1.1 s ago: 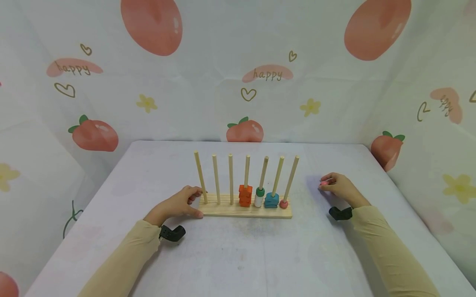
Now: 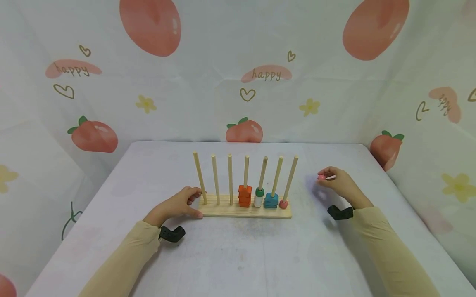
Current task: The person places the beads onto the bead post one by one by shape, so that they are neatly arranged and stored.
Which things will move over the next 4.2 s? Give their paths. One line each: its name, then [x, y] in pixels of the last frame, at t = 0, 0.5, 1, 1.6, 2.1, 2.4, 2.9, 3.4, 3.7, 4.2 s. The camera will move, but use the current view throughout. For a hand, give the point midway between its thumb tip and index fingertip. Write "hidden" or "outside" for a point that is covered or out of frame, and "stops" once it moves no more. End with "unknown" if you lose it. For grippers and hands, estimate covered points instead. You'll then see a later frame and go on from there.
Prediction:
pink round bead: [321, 177] [318, 173] [317, 169] [315, 161] [315, 153] [312, 149] [304, 153] [299, 154] [296, 156] [284, 199]
right hand: [317, 179] [313, 175] [311, 170] [309, 161] [311, 154] [309, 150] [302, 155] [297, 156] [294, 158] [294, 158]

